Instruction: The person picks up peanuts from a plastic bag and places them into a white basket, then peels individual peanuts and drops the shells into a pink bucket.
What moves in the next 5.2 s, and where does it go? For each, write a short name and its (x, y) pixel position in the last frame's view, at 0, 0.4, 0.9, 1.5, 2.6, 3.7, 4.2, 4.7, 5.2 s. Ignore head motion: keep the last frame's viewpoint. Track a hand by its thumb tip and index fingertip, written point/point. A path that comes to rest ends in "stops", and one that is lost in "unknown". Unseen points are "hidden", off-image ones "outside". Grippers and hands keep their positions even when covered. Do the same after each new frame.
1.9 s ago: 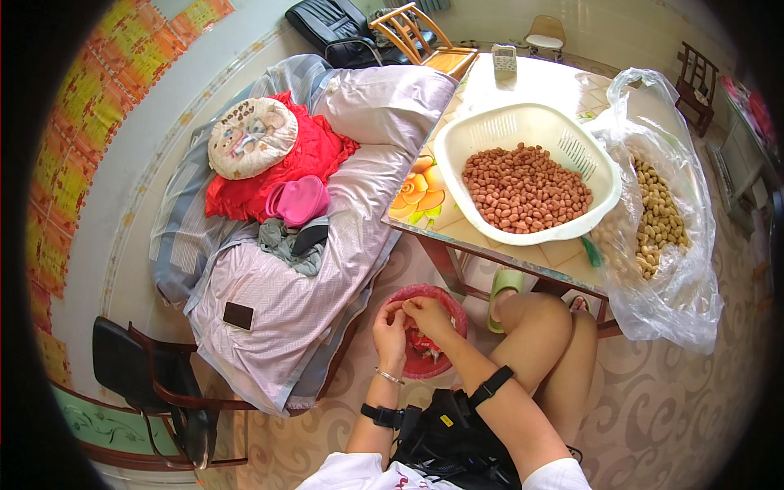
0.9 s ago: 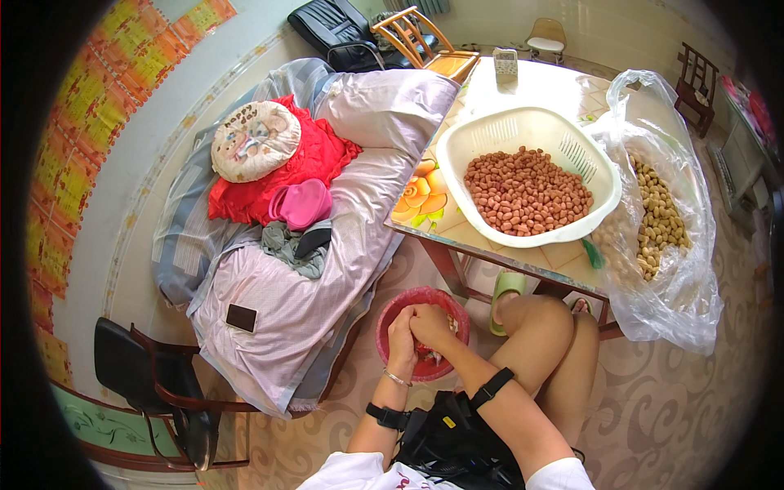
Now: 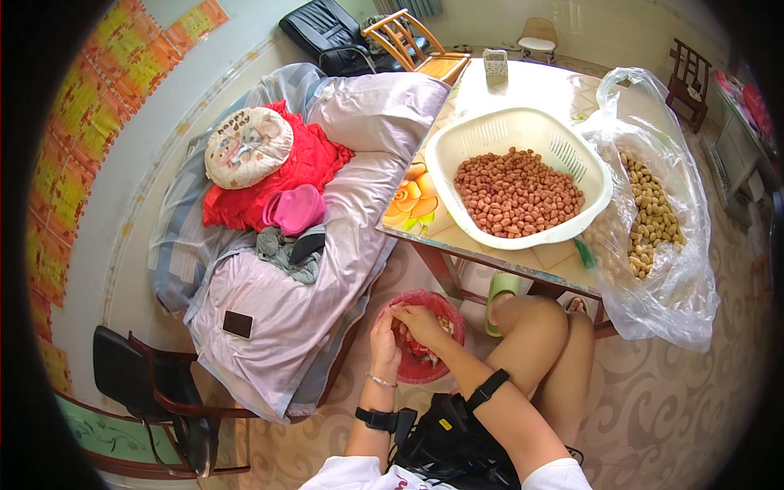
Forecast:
peanut in shell: (392, 309) (392, 307) (400, 308) (400, 311) (400, 312) (399, 315) (399, 315) (409, 310) (410, 311)
right hand: (395, 308)/(396, 324) (395, 308)/(393, 320) (405, 308)/(402, 312) (405, 306)/(404, 316) (402, 307)/(405, 308) (403, 317)/(402, 311) (405, 317)/(403, 312) (414, 309)/(415, 305) (415, 311)/(413, 307)

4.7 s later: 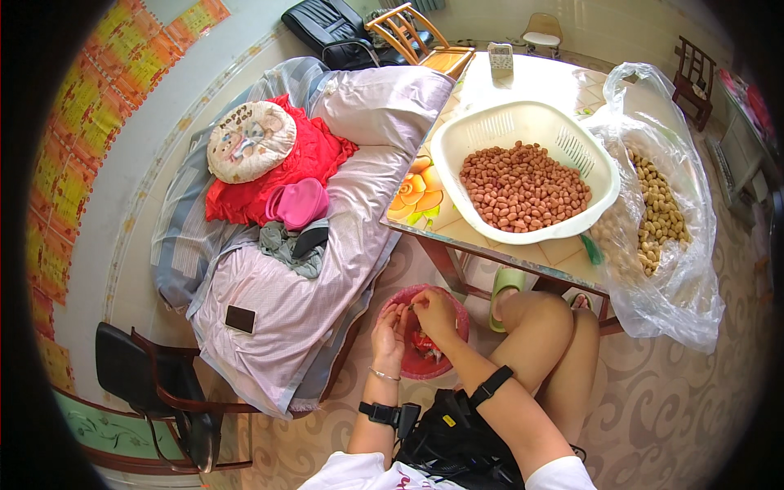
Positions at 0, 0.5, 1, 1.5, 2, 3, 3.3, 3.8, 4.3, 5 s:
left hand: (392, 312)/(397, 302) (395, 313)/(397, 302) (398, 312)/(398, 306) (391, 287)/(390, 280) (498, 176)/(498, 164) (499, 169)/(503, 158) (616, 242)/(623, 235) (628, 244)/(627, 241) (620, 247)/(622, 239) (453, 288)/(457, 286)
right hand: (418, 304)/(419, 300) (419, 306)/(417, 302) (418, 301)/(418, 301) (418, 296)/(419, 299) (417, 294)/(418, 296) (410, 295)/(414, 296) (407, 299)/(406, 302) (417, 332)/(416, 334) (411, 322)/(410, 324) (405, 295)/(404, 296)

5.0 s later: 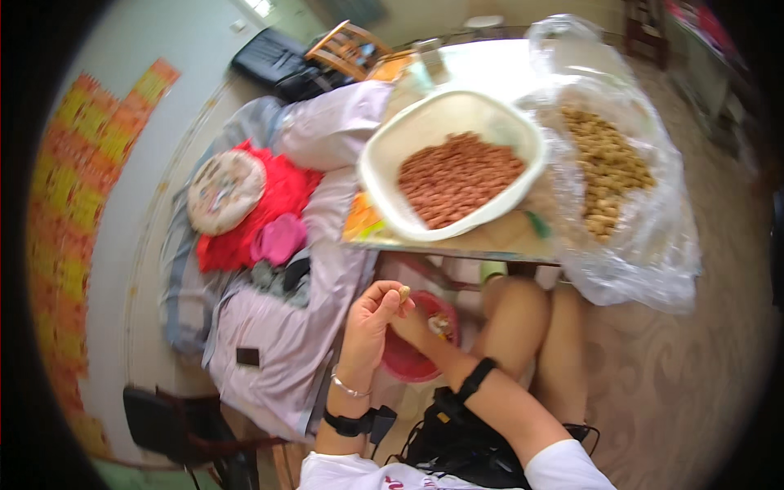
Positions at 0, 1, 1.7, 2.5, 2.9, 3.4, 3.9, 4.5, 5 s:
peanut in shell: (404, 292) (376, 316) (371, 315) hidden hidden hidden (370, 313) (368, 314) (375, 309)
left hand: (398, 293)/(404, 290) (370, 317)/(371, 314) (366, 314)/(370, 313) (383, 308)/(388, 301) (381, 306)/(393, 309) (384, 309)/(391, 307) (363, 311)/(380, 308) (365, 313)/(379, 308) (371, 311)/(383, 312)
right hand: (382, 305)/(382, 306) (380, 312)/(378, 319) (373, 316)/(373, 321) (382, 316)/(377, 318) (387, 317)/(380, 317) (387, 317)/(381, 317) (372, 311)/(376, 320) (375, 309)/(373, 320) (382, 307)/(385, 314)

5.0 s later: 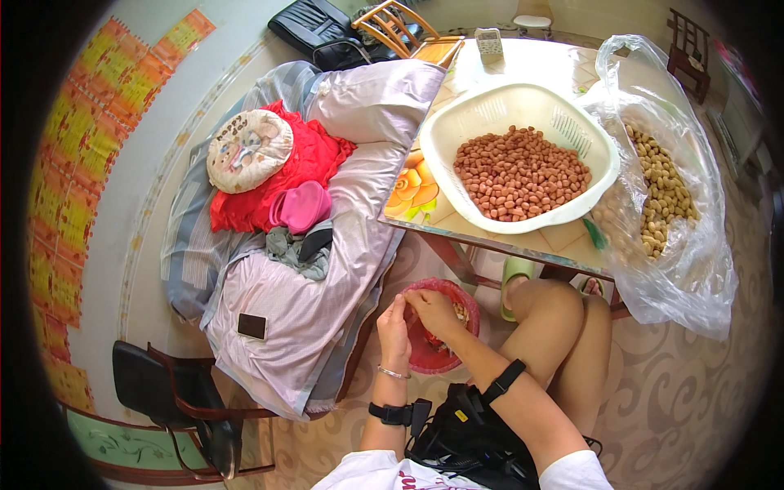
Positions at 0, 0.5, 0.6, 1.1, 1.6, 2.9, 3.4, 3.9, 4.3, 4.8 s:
peanut in shell: (403, 294) (406, 295) (406, 295) (408, 296) (412, 296) (419, 296) (421, 296) (426, 298) (422, 297) (409, 310)
left hand: (400, 296)/(411, 298) (402, 298)/(411, 295) (404, 299)/(412, 294) (406, 302)/(414, 298) (407, 299)/(417, 300) (417, 300)/(418, 294) (417, 301)/(421, 298) (414, 303)/(422, 299) (407, 305)/(420, 299) (408, 307)/(417, 297)
right hand: (412, 294)/(412, 301) (414, 293)/(412, 300) (414, 291)/(412, 300) (417, 293)/(413, 301) (418, 293)/(416, 302) (427, 290)/(418, 299) (429, 290)/(421, 299) (432, 288)/(426, 299) (428, 289)/(422, 300) (411, 305)/(419, 305)

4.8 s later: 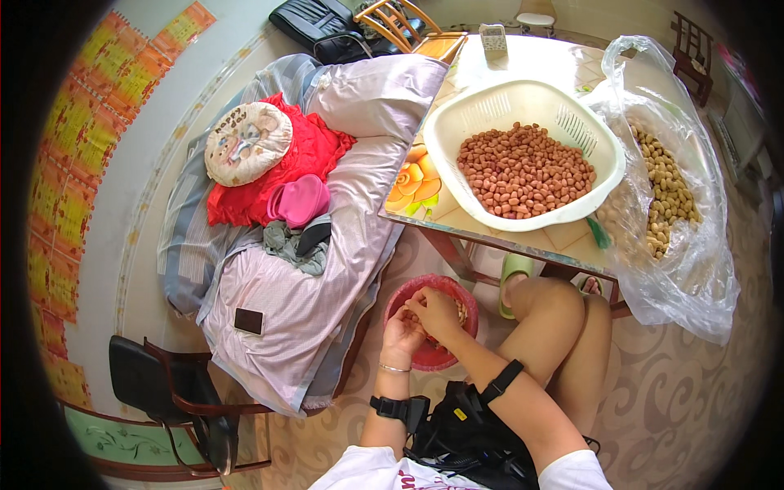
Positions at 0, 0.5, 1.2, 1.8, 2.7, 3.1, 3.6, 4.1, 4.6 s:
left hand: (407, 303)/(416, 294) (403, 306)/(411, 295) (454, 175)/(462, 156) (476, 153)/(481, 132) (656, 236)/(668, 233) (624, 237)/(634, 211) (626, 241)/(628, 227) (624, 243)/(629, 236) (517, 274)/(523, 264)
right hand: (410, 301)/(418, 301) (419, 288)/(424, 291) (415, 287)/(423, 290) (411, 291)/(412, 291) unknown

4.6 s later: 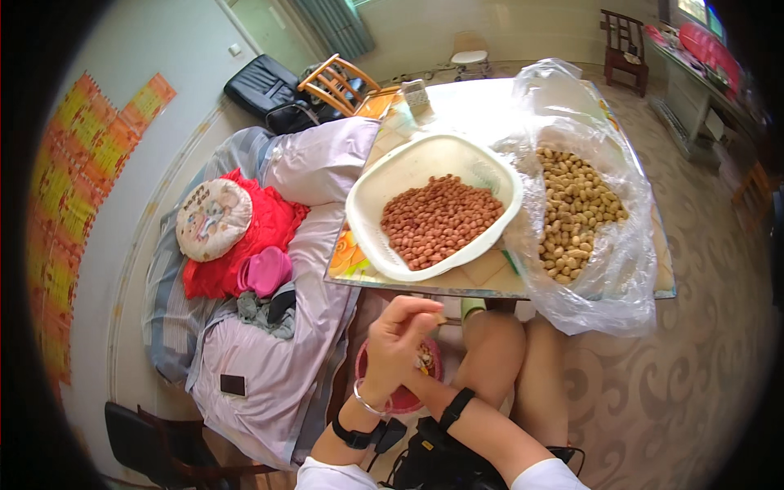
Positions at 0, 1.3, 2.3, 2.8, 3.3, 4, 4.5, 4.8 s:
peanut in shell: (441, 318) (359, 351) hidden hidden hidden (363, 349) (371, 342) (369, 343)
left hand: (431, 315)/(436, 306) (356, 349)/(368, 347) (376, 340)/(394, 341) (374, 342)/(386, 343) (376, 342)/(386, 346) (363, 345)/(383, 342) (363, 342)/(379, 343) (366, 342)/(377, 352)

